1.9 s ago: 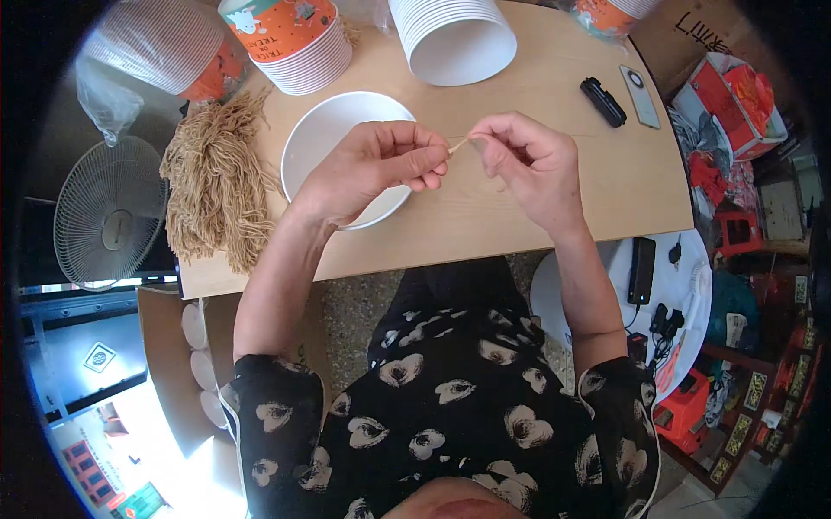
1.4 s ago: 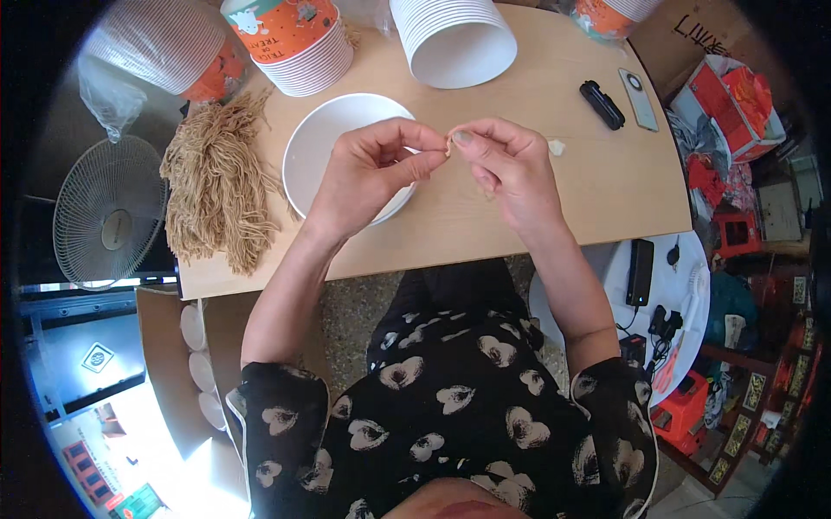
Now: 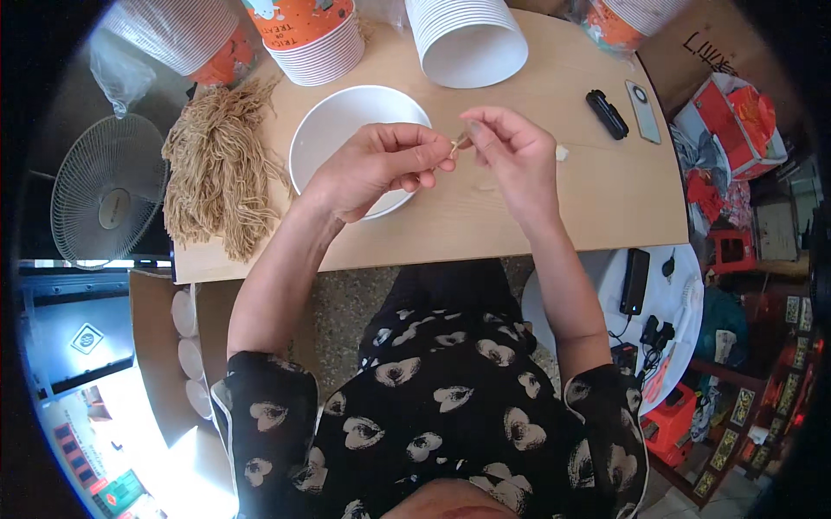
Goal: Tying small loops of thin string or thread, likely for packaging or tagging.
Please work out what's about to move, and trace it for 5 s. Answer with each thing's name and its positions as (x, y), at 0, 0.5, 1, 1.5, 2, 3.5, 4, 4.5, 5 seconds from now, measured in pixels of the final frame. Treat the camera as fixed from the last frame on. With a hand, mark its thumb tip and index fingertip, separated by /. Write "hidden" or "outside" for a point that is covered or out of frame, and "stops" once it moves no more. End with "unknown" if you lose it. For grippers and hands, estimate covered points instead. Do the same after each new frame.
thin tan string: (456, 145) (463, 146) (468, 150) (477, 152) (473, 164) (471, 144) (472, 140) (448, 144) (439, 142)
left hand: (444, 148)/(452, 156) (451, 149)/(458, 157) (455, 153)/(465, 148) (459, 156)/(465, 153) (461, 156)/(467, 156) (465, 141)/(468, 154) (448, 148)/(458, 150) (438, 151)/(445, 126) (424, 152)/(430, 142)
right hand: (475, 124)/(468, 116) (466, 157)/(473, 139) (494, 146)/(487, 146) (501, 148)/(492, 145) (483, 179)/(479, 165) (485, 141)/(482, 140) (493, 136)/(486, 137) (455, 134)/(454, 141) (447, 129)/(451, 133)

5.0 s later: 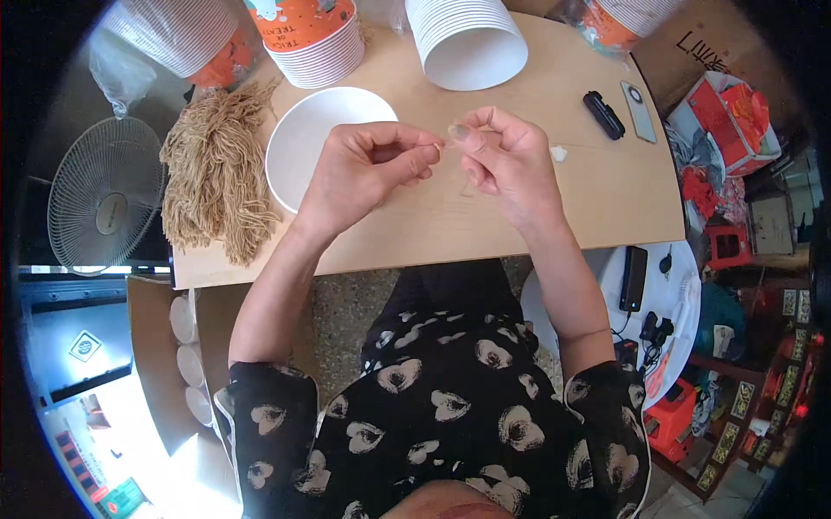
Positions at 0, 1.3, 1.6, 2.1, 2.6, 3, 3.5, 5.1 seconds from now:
thin tan string: (445, 143) (434, 136) (432, 137) (433, 148) (435, 148) (431, 145) (435, 153) (425, 169)
left hand: (431, 153)/(435, 144) (421, 139)/(429, 142) (421, 141)/(429, 143) (425, 146)/(427, 143) (424, 152)/(425, 146) (421, 139)/(427, 145) (425, 157)/(426, 151) (418, 176)/(417, 164)
right hand: (453, 131)/(456, 134) (438, 150)/(448, 144) (439, 152)/(444, 148) (442, 151)/(444, 146) (443, 146)/(439, 146) (438, 151)/(441, 146) (440, 146)/(439, 145) (431, 166)/(430, 162)

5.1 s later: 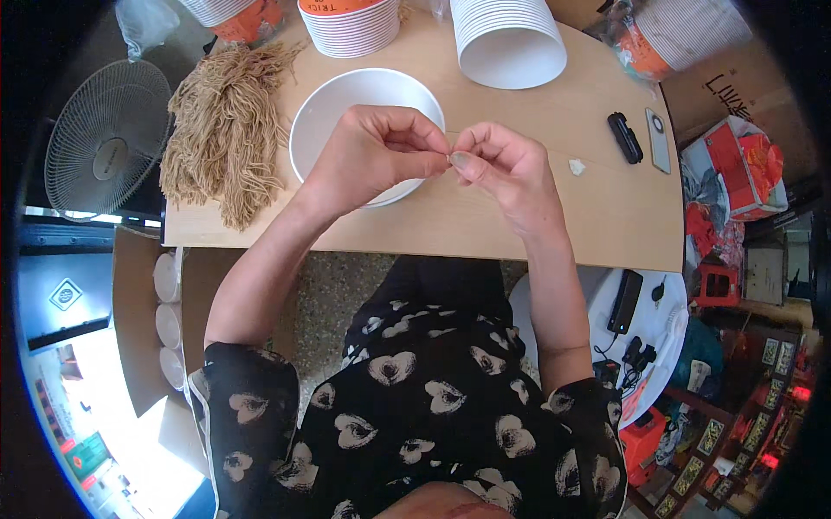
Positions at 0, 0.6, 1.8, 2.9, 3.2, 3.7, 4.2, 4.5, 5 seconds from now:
thin tan string: (449, 158) (457, 157) (469, 145) (476, 156) (478, 155) (480, 156) (479, 158) (486, 157) (504, 151)
left hand: (441, 165)/(442, 151) (444, 164)/(441, 157) (451, 156)/(455, 137) (465, 155)/(464, 152) (464, 161)/(466, 156) (464, 151)/(467, 155) (463, 152)/(464, 160) (464, 152)/(468, 157) (490, 141)/(501, 160)
right hand: (457, 157)/(455, 152) (469, 148)/(461, 144) (479, 156)/(488, 145) (476, 156)/(479, 140) (502, 139)/(491, 133) (494, 157)/(487, 147) (498, 161)/(496, 161) (503, 161)/(499, 168) (536, 146)/(532, 148)

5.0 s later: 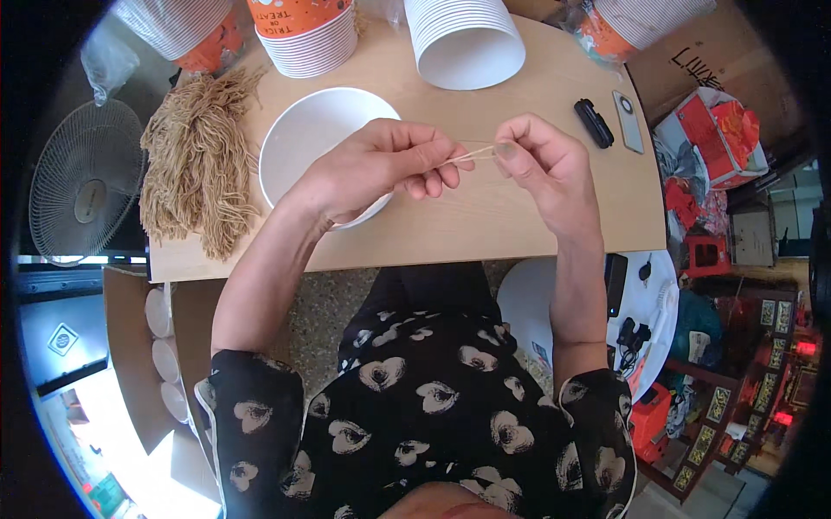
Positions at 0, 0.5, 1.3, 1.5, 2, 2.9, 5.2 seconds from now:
thin tan string: (467, 156) (466, 153) (438, 148) (450, 150) (439, 148) (439, 154) (435, 184)
left hand: (451, 148)/(466, 165) (439, 165)/(448, 155) (424, 160)/(432, 147) (432, 161)/(438, 158) (425, 149)/(436, 150) (429, 157)/(431, 150) (427, 183)/(429, 173)
right hand: (498, 147)/(495, 149) (491, 142)/(482, 146) (451, 138)/(448, 140) (472, 118)/(461, 117) (466, 147)/(480, 128) (447, 166)/(447, 164) (444, 176)/(436, 165)

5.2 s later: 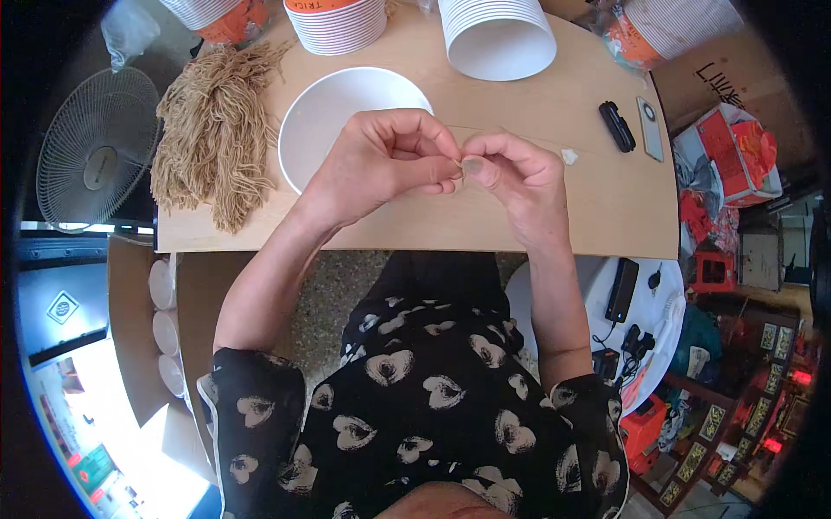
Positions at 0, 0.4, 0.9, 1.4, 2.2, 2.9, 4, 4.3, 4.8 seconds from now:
orange and white paper bucket: (351, 130) (351, 130) (351, 130) (351, 130) (351, 130) (369, 146) (361, 94) stops
thin tan string: (461, 167) (463, 171) (474, 161) (490, 160) (521, 146) (453, 176) (374, 166) (353, 192) (378, 163)
left hand: (452, 166)/(455, 156) (451, 170)/(452, 163) (455, 163)/(464, 137) (471, 166)/(480, 151) (452, 166)/(453, 159) (305, 120)/(311, 94) (442, 257)/(450, 214) (395, 264)/(398, 245) (360, 213)/(364, 195)
right hand: (470, 160)/(463, 149) (476, 158)/(467, 154) (490, 147)/(480, 151) (514, 146)/(508, 152) (617, 138)/(601, 124) (577, 244)/(572, 245) (455, 241)/(447, 243) (451, 241)/(452, 238) (492, 191)/(493, 191)

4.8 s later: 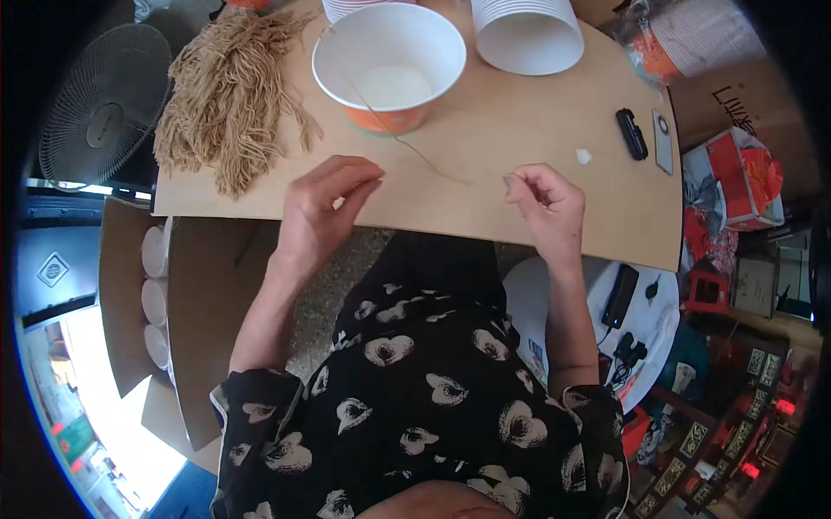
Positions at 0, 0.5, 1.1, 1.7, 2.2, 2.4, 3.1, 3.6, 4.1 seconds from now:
orange and white paper bucket: (390, 67) (390, 67) (412, 82) (410, 89) (396, 94) (397, 94) (398, 94) (394, 91) (396, 86)
left hand: (374, 189)/(382, 171) (460, 190)/(458, 184) (223, 199)/(220, 173) (386, 155)/(390, 147) (377, 144)/(384, 139) (380, 144)/(387, 140) (380, 141)/(386, 137) (380, 142)/(383, 138) (379, 151)/(379, 145)
right hand: (510, 183)/(510, 183) (518, 184)/(519, 179) (454, 124)/(446, 113) (426, 145)/(416, 127) (407, 144)/(399, 130) (407, 145)/(399, 131) (408, 146)/(400, 130) (396, 126)/(385, 125) (391, 134)/(393, 137)

